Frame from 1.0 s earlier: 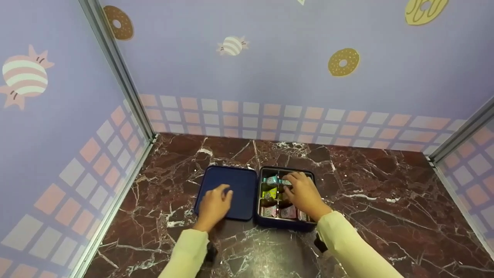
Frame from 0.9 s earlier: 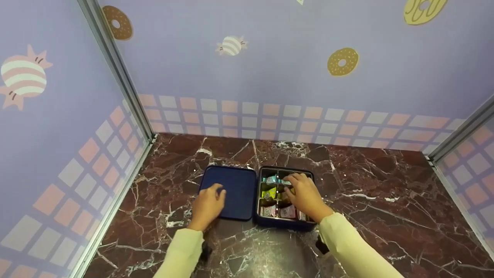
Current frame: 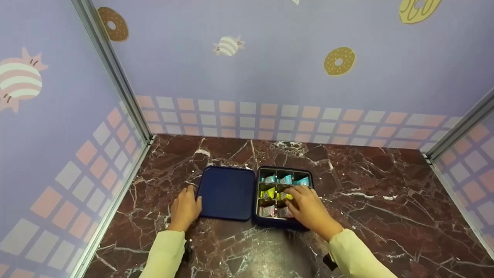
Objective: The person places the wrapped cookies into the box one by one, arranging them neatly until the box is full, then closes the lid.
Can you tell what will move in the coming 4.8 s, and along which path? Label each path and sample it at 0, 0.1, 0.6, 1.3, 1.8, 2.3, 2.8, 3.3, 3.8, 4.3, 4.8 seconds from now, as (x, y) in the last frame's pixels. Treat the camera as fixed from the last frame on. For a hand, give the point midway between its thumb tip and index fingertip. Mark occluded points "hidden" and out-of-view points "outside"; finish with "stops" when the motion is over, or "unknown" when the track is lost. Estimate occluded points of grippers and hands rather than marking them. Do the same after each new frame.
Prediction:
dark blue square box lid: (226, 193) (226, 193) (225, 193) (224, 184) (245, 187) (262, 191) (272, 193) (275, 198) (285, 194) (286, 182) (284, 188)
left hand: (196, 190) (195, 190) (193, 195) (190, 188) (208, 187) (223, 186) (231, 179) (242, 181) (250, 182) (252, 174) (257, 176)
right hand: (282, 193) (283, 194) (288, 194) (285, 193) (282, 187) (284, 188) (291, 190) (291, 198) (306, 191) (314, 181) (308, 184)

